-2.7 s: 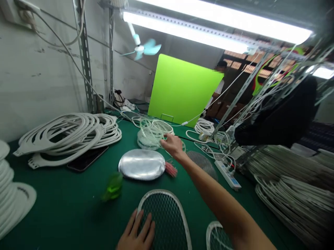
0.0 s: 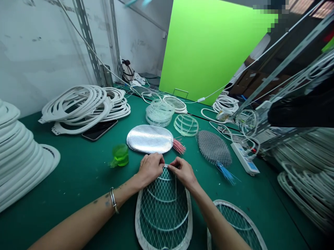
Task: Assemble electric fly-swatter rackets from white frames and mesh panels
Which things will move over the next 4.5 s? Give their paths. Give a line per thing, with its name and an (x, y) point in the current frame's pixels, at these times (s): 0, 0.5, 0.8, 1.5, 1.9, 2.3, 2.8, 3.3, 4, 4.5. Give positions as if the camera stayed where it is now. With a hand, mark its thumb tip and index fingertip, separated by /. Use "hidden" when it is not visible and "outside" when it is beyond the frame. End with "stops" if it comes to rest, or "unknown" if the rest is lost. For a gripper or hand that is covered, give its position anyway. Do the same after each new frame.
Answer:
white racket frame with mesh and blue wire: (164, 210) (164, 210) (164, 210) (164, 208) (164, 207) (165, 208) (164, 204) (165, 214) (170, 213) (170, 213)
left hand: (162, 163)/(162, 164) (162, 164)/(165, 166) (164, 186)/(164, 182) outside outside outside outside (149, 219)/(154, 185) (160, 141)/(156, 133) (160, 139)/(153, 132)
right hand: (169, 165)/(172, 167) (169, 165)/(173, 165) (189, 195)/(189, 191) outside outside outside (164, 249)/(173, 248) outside/(183, 201) (174, 141)/(177, 143) (173, 140)/(177, 141)

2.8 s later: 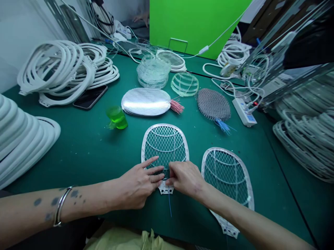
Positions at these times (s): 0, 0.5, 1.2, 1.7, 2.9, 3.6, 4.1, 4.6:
white racket frame with mesh and blue wire: (165, 155) (166, 161) (170, 159) stops
silver mesh panel with red wire: (146, 101) (146, 101) (145, 102) (145, 102) (173, 164) (171, 163) (170, 152) (169, 156)
left hand: (153, 194)/(165, 186) (153, 165)/(153, 140) (156, 104)/(151, 96) (155, 100)/(148, 95) (151, 174)/(171, 170) (182, 159)/(183, 141) (175, 153)/(179, 139) (177, 154)/(180, 139)
right hand: (167, 182)/(173, 180) (170, 183)/(181, 150) (170, 101)/(174, 103) (170, 100)/(174, 101) (174, 180)/(174, 172) (171, 176)/(171, 176) unknown

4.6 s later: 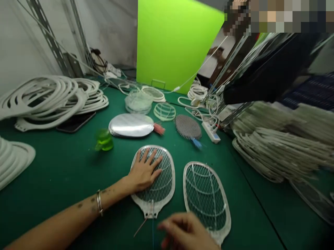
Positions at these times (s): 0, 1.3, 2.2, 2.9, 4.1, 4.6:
left hand: (160, 172)/(163, 158) (143, 242)/(149, 238) (140, 243)/(145, 238) outside/(146, 242) (149, 249)/(151, 242) (152, 172)/(153, 155)
right hand: (164, 212)/(160, 225) (147, 205)/(144, 170) (149, 215)/(144, 170) unknown

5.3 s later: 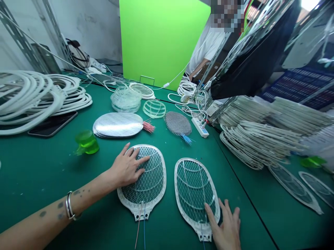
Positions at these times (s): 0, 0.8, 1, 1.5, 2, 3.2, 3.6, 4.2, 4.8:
white racket frame with mesh and ribbed spacer: (197, 195) (155, 188) (150, 181) (143, 180) (142, 176) stops
left hand: (145, 169)/(151, 156) (141, 173)/(141, 168) (132, 167)/(133, 163) (126, 165)/(124, 164) (126, 162)/(124, 162) (120, 167)/(119, 173) (119, 167)/(118, 176) stops
right hand: (207, 201)/(219, 199) (151, 213)/(157, 189) (175, 176)/(175, 171) (165, 178)/(166, 177) (164, 175)/(165, 174) (166, 173)/(166, 176) (167, 172)/(165, 177) (165, 173)/(165, 177) (165, 167)/(164, 171)

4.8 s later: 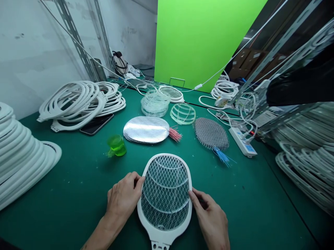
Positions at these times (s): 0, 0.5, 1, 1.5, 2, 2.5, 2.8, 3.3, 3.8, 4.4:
left hand: (142, 175)/(139, 186) (143, 171)/(142, 180) (144, 172)/(142, 180) (143, 173)/(142, 180) (146, 167)/(144, 174) (145, 167)/(144, 173) (145, 168)/(142, 175) (144, 172)/(141, 177) (142, 178)/(138, 186) (142, 180)/(139, 185)

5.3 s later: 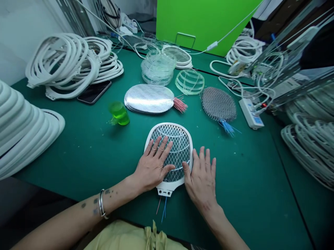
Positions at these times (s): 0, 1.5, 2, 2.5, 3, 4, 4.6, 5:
white racket frame with mesh and ribbed spacer: (169, 155) (167, 163) (167, 165) (167, 160) (168, 162) (167, 163) (166, 156) (169, 159)
small green bottle: (119, 113) (119, 113) (119, 113) (119, 113) (147, 141) (206, 132) (195, 189) (171, 188)
left hand: (175, 165)/(173, 141) (182, 133)/(188, 123) (202, 126)/(211, 119) (143, 108)/(137, 88) (157, 140)/(159, 123) (209, 139)/(215, 127) (204, 202)/(219, 192) (179, 202)/(188, 190)
right hand: (182, 162)/(195, 146) (168, 165)/(177, 145) (168, 166)/(177, 145) (170, 165)/(177, 145) (166, 167)/(176, 145) (166, 168)/(177, 145) (180, 158)/(181, 141) (179, 158)/(182, 140)

